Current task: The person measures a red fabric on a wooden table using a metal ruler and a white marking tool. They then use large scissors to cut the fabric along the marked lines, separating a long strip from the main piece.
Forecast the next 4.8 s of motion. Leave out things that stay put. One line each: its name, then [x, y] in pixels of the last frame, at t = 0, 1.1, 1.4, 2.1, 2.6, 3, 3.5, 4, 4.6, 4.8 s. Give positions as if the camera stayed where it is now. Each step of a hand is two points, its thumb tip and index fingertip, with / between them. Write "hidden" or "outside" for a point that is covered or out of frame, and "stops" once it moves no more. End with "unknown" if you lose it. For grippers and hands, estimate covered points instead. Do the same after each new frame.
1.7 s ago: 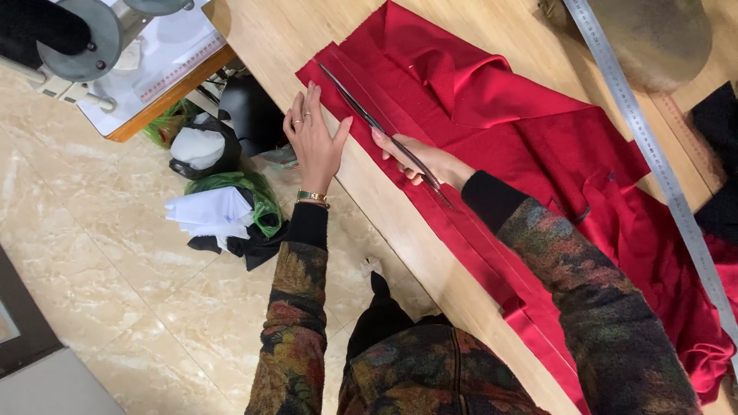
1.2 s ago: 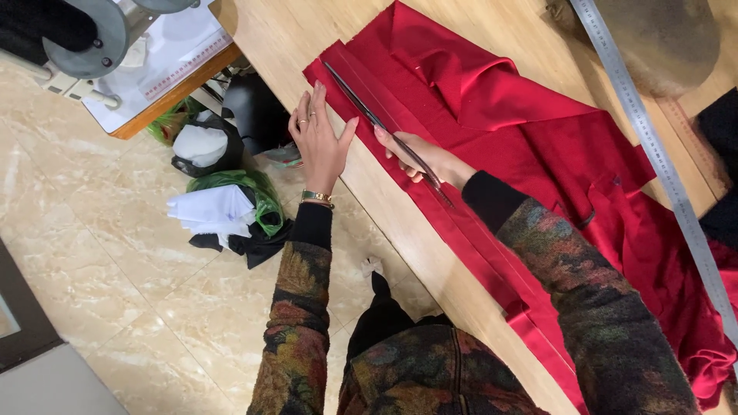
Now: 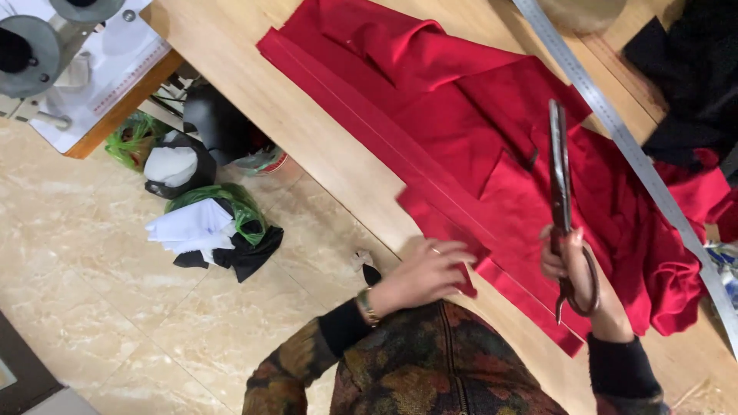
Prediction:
large metal scissors: [563, 219] [551, 262] [546, 272] [627, 346] outside [707, 413] [671, 384] [665, 382] [650, 372] [640, 367]
long red fabric strip: [444, 234] outside outside hidden hidden hidden hidden hidden hidden hidden
long red fabric strip: [413, 176] [413, 176] [413, 176] [413, 176] [413, 176] [433, 214] stops
left hand: [461, 290]/[463, 281] [274, 5]/outside [279, 50]/[273, 27] [523, 330]/[534, 291] [591, 392]/[604, 354] [601, 387]/[608, 351] stops
right hand: [573, 229]/[537, 242] [566, 276]/[523, 281] [559, 289]/[519, 291] [652, 378]/[596, 343] outside outside [700, 406]/[654, 379] [680, 397]/[654, 389] [661, 387]/[650, 389] [654, 386]/[632, 371]

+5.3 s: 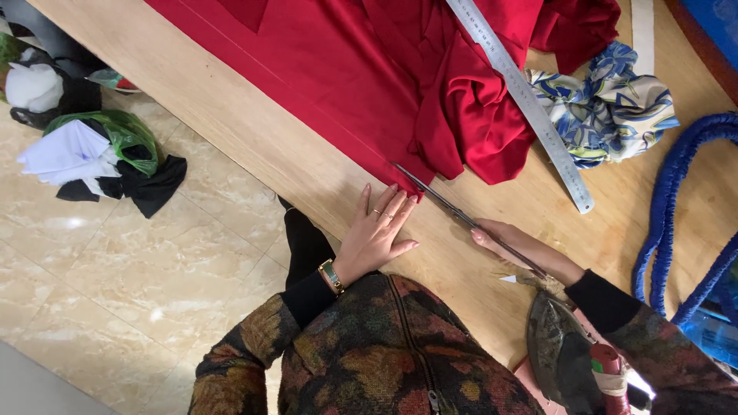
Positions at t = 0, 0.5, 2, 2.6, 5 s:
large metal scissors: [467, 220] [456, 212] [433, 192] [420, 178] hidden
long red fabric strip: [280, 97] [281, 98] [289, 100] [289, 98] [297, 62]
left hand: [417, 246]/[415, 198] [417, 245]/[416, 197] [415, 244]/[415, 198] [415, 244]/[415, 198] [321, 176]/[323, 129]
right hand: [470, 231]/[464, 227] [454, 224]/[466, 241] [434, 197]/[443, 214] [420, 184]/[432, 206] unknown

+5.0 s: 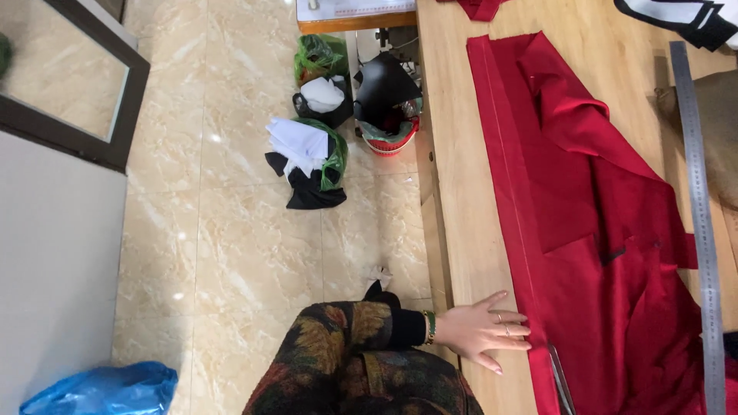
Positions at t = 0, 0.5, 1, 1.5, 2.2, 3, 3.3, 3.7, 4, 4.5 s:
large metal scissors: hidden hidden outside outside outside [565, 401] [565, 386] [563, 375] [563, 356] [560, 346]
long red fabric strip: [513, 248] [513, 259] [517, 242] [515, 238] [512, 227] [513, 239] [512, 234] [514, 223] stops
left hand: [500, 374]/[533, 347] [501, 391]/[533, 354] [506, 386]/[540, 359] stops

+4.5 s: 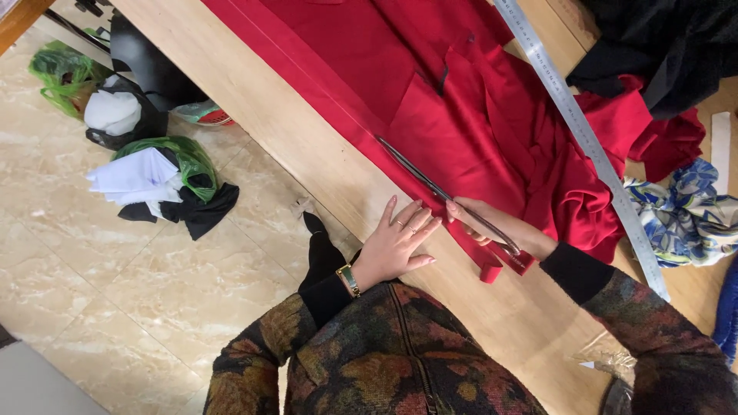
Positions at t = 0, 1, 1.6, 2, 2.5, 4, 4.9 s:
large metal scissors: [445, 197] [430, 181] [420, 173] [419, 174] [402, 159] [386, 141] [364, 122]
long red fabric strip: [333, 121] [332, 116] [326, 108] [323, 103] [324, 106] [306, 92] [302, 89]
left hand: [434, 260]/[440, 219] [389, 175]/[377, 144] [370, 161]/[354, 137] [367, 163]/[356, 140] [366, 164]/[357, 140] [308, 121]/[296, 86] [306, 119]/[299, 88]
right hand: [443, 199]/[453, 217] [431, 187]/[437, 202] [417, 178]/[429, 195] [415, 174]/[424, 194] [398, 160]/[408, 182] [384, 144]/[395, 161] [359, 125]/[369, 146]

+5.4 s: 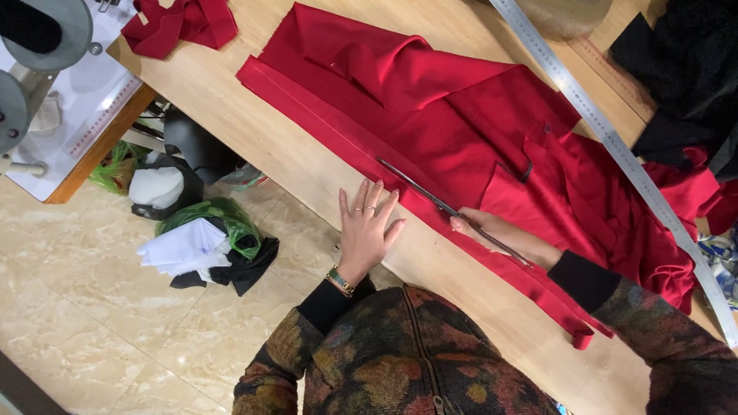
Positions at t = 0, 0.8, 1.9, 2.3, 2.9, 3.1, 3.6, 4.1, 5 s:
large metal scissors: [451, 212] [433, 198] [432, 198] [433, 199] [433, 198] [429, 195] [417, 187] [400, 172] [375, 155]
left hand: [405, 221]/[398, 193] [405, 221]/[398, 193] [362, 168]/[326, 137] [362, 170]/[326, 135] [361, 171]/[326, 135] [361, 172]/[324, 135] [362, 171]/[323, 134] stops
right hand: [449, 219]/[454, 232] [430, 205]/[437, 219] [434, 204]/[444, 218] [437, 194]/[436, 219] [438, 200]/[442, 220] [430, 199]/[437, 216] [415, 190]/[425, 209] [397, 176]/[405, 196] [371, 157]/[384, 179]

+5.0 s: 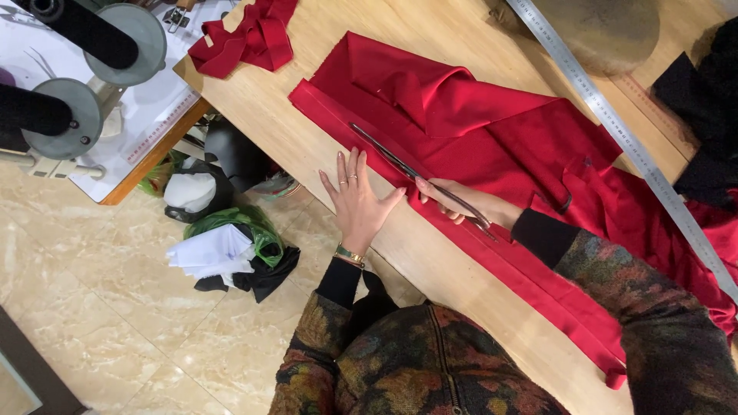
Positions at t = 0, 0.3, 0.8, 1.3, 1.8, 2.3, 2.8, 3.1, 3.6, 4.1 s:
large metal scissors: [417, 178] [418, 178] [421, 177] [418, 175] [405, 167] [402, 163] [385, 150] [386, 149] [369, 136] [359, 128]
left hand: [401, 193]/[363, 153] [402, 193]/[364, 153] [326, 121]/[308, 99] [341, 132]/[310, 108] [347, 136]/[310, 108] stops
right hand: [415, 180]/[423, 201] [417, 179]/[425, 200] [419, 180]/[429, 200] [414, 178]/[424, 198] [399, 168]/[411, 191] [396, 165]/[406, 187] [378, 151]/[390, 173] [377, 149]/[390, 172] [363, 138]/[378, 161] [354, 138]/[370, 153]

